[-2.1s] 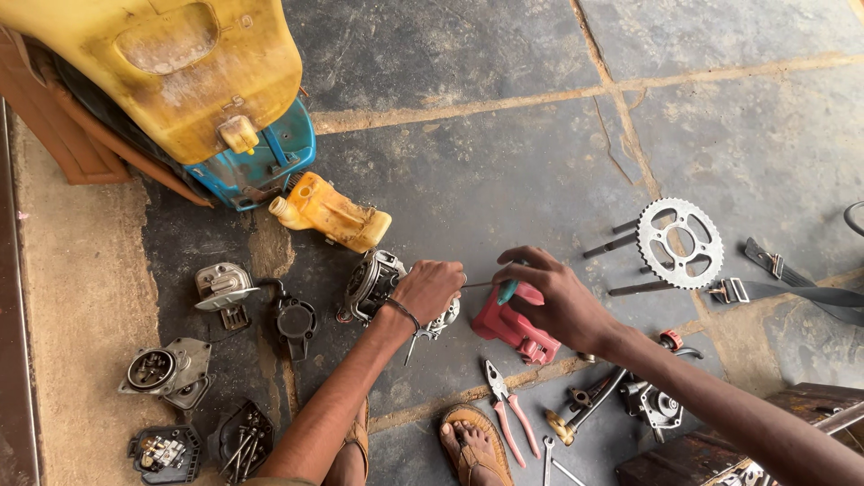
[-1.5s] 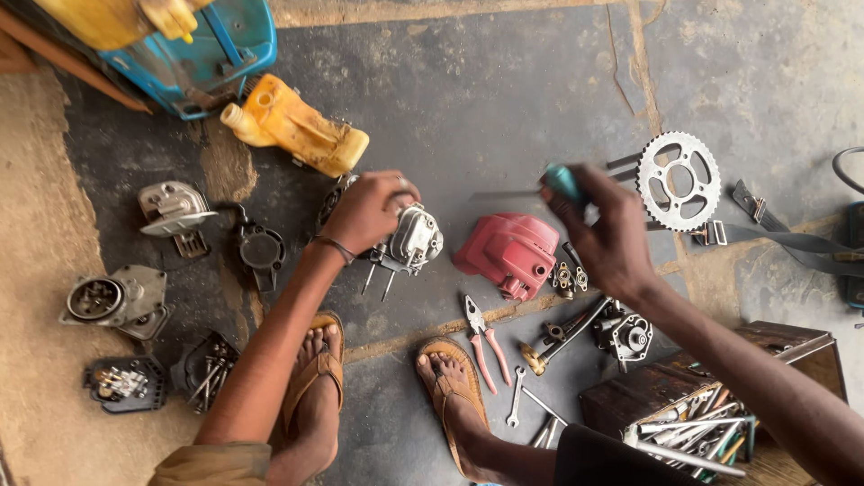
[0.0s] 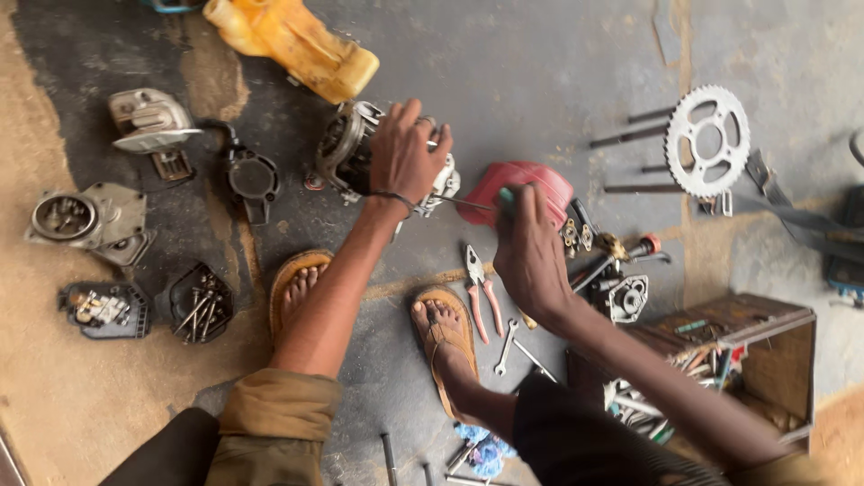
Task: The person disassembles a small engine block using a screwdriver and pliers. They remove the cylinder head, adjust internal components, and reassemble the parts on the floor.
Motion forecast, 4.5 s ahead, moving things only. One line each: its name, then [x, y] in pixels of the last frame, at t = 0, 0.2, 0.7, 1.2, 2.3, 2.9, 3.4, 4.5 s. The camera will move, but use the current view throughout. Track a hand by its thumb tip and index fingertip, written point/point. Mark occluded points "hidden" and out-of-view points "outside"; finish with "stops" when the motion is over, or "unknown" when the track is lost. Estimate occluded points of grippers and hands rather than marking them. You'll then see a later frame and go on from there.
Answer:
teal T-handle screwdriver: [491, 207] [486, 198] [476, 196] [475, 197] [507, 195] [491, 195] [502, 184] [510, 186]
small engine block: [371, 155] [368, 154] [370, 154] [362, 160] [348, 185] [357, 202] [354, 195] [363, 183]
left hand: [448, 122]/[430, 137] [444, 120]/[428, 135] [436, 122]/[425, 133] [430, 124]/[423, 131] [411, 133]/[405, 145] [402, 142]/[397, 154] [407, 136]/[404, 148] [359, 112]/[366, 116]
right hand: [501, 210]/[508, 185] [499, 194]/[508, 168] [501, 175]/[499, 188] [499, 188]/[488, 206] [502, 218]/[525, 201] [505, 196]/[484, 177] [503, 192]/[510, 177] [502, 191]/[523, 193]

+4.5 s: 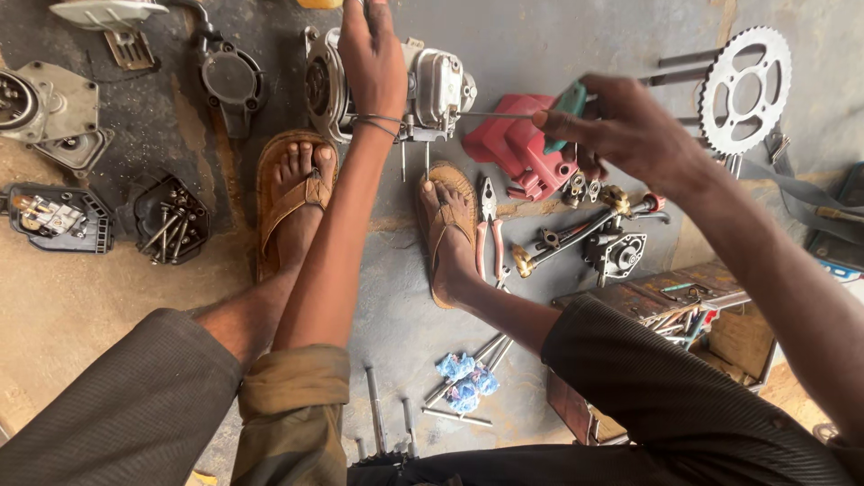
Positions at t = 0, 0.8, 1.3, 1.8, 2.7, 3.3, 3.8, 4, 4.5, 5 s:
teal T-handle screwdriver: [551, 115] [561, 106] [556, 94] [555, 99] [545, 98] stops
left hand: outside [521, 100]/[517, 85] [523, 114]/[518, 97] [521, 123]/[516, 90] [513, 116]/[503, 93] stops
right hand: [543, 120]/[562, 126] [546, 123]/[574, 109] [542, 134]/[581, 74] [573, 115]/[568, 113] [560, 115]/[548, 119] [576, 90]/[573, 79] [586, 83]/[592, 62] [562, 104]/[565, 85] [569, 104]/[565, 91] [566, 107]/[560, 84]

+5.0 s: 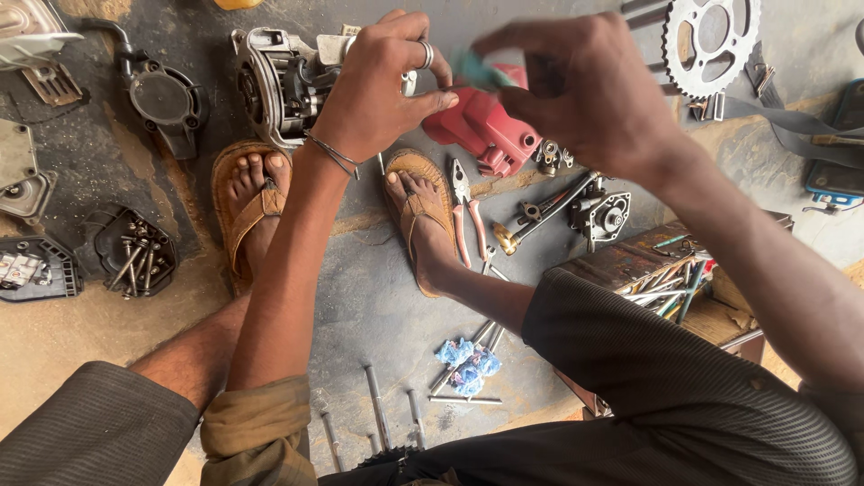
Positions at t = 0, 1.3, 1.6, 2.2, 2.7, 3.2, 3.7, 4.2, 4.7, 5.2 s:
teal T-handle screwdriver: [478, 76] [495, 60] [491, 72] [493, 98] [504, 91] [506, 102] [505, 87] [562, 83] [557, 96] [540, 95]
left hand: [456, 103]/[441, 85] [455, 92]/[451, 74] [454, 103]/[440, 73] [466, 105]/[436, 85] [412, 116]/[408, 86] [415, 118]/[403, 92] [417, 115]/[399, 91] [410, 110]/[393, 85] [416, 116]/[405, 90] [421, 111]/[398, 90]
right hand: [502, 88]/[489, 66] [497, 115]/[483, 96] [529, 129]/outside [448, 107]/[454, 95] [455, 98]/[460, 84] [451, 104]/[464, 93] [439, 101]/[437, 91] [500, 86]/[511, 69] [498, 101]/[510, 86] [486, 105]/[493, 93]

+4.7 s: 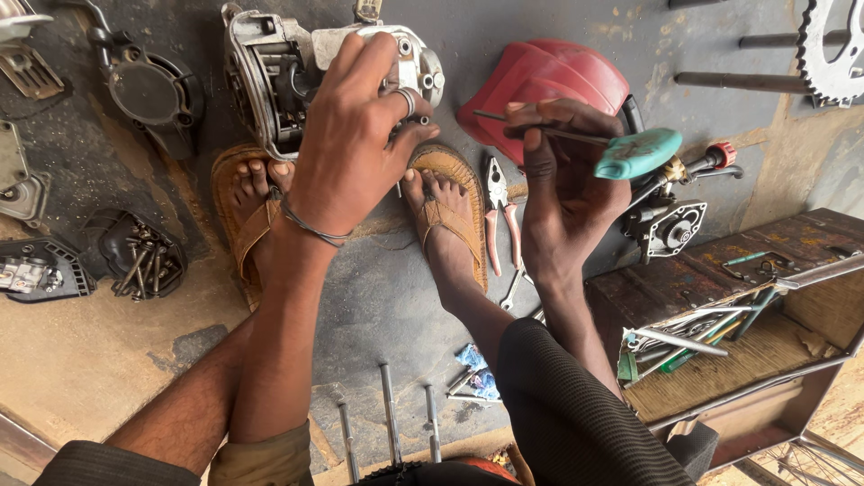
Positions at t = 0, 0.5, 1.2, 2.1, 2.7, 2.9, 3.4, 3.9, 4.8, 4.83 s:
teal T-handle screwdriver: [605, 144] [580, 137] [571, 210] [531, 227] [529, 242] stops
small engine block: [306, 84] [306, 84] [306, 84] [306, 84] [316, 107] [316, 111] [304, 119] [313, 126] stops
silver cylinder head cover: [412, 66] [412, 66] [412, 66] [412, 66] [374, 112] [374, 117] [372, 120] [376, 125] [377, 115] [376, 115]
small metal bolt: [421, 121] [424, 116] [224, 46] hidden hidden hidden hidden hidden hidden hidden
left hand: [437, 134]/[425, 104] [442, 129]/[415, 107] [187, 7]/[234, 27] [352, 126]/[310, 96] [365, 99]/[312, 106] [365, 108]/[320, 105] [252, 62]/[275, 92] [266, 36]/[292, 85] [274, 36]/[289, 90] [274, 36]/[289, 90]
right hand: [530, 136]/[548, 118] [517, 136]/[527, 122] [541, 229]/[551, 220] [498, 227]/[507, 201] [409, 194]/[335, 78] [411, 188]/[335, 81] [427, 160]/[338, 80] [425, 155]/[349, 97] [412, 186]/[379, 114] [412, 186]/[376, 112]

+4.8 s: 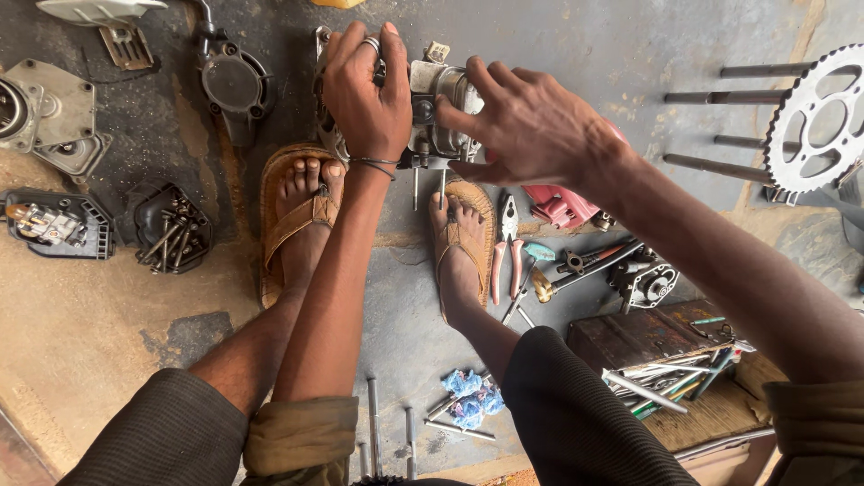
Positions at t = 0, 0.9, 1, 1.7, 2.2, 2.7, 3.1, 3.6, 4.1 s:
small engine block: [397, 108] [401, 106] [400, 105] [404, 104] [402, 103] [399, 106] [400, 105] [409, 95] [414, 91]
silver cylinder head cover: [458, 111] [597, 43] [598, 33] [574, 119] [569, 165] [578, 191] [577, 184] [561, 175] [579, 93]
left hand: [392, 27]/[383, 75] [387, 28]/[378, 76] [387, 29]/[380, 77] [387, 26]/[382, 69] [421, 48]/[400, 78] [438, 79]/[394, 65] [442, 89]/[407, 64] [472, 124]/[460, 91] [459, 130]/[439, 76]
right hand: [463, 181]/[453, 110] [584, 128]/[584, 18] [592, 122]/[586, 1] [610, 166]/[571, 56] [605, 219]/[573, 90] [619, 249]/[578, 123] [622, 238]/[581, 118] [598, 227]/[559, 109] [591, 165]/[606, 42]

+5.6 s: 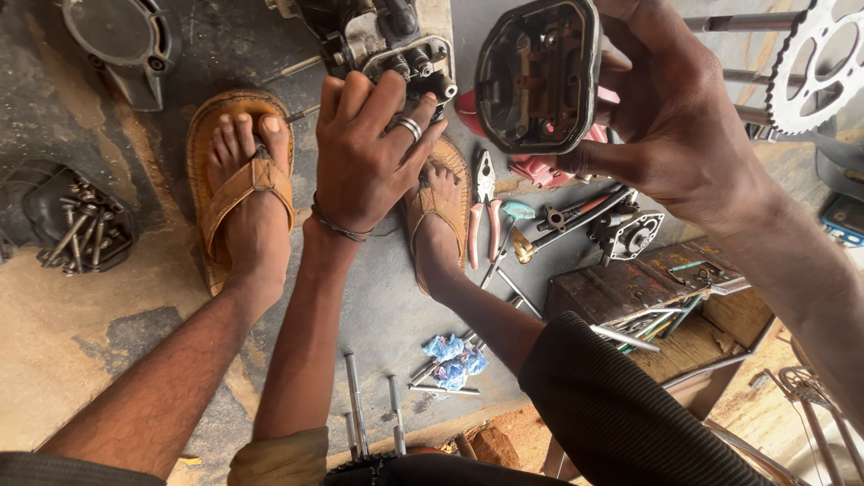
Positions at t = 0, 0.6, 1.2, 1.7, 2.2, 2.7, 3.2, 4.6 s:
silver cylinder head cover: [537, 77] [533, 86] [528, 99] [520, 96] [494, 100] [445, 125] [440, 121] [419, 114]
left hand: [443, 127]/[431, 99] [425, 123]/[416, 86] [447, 120]/[428, 96] [441, 116]/[424, 98] [393, 124]/[345, 99] [339, 125]/[328, 120] [345, 131]/[335, 126] [400, 162]/[356, 96]
right hand: [545, 172]/[559, 2] [524, 171]/[548, 18] [517, 167]/[539, 34] [510, 165]/[532, 33] [488, 148]/[488, 47] [447, 170]/[422, 98] [449, 174]/[413, 91] [441, 152]/[441, 65]

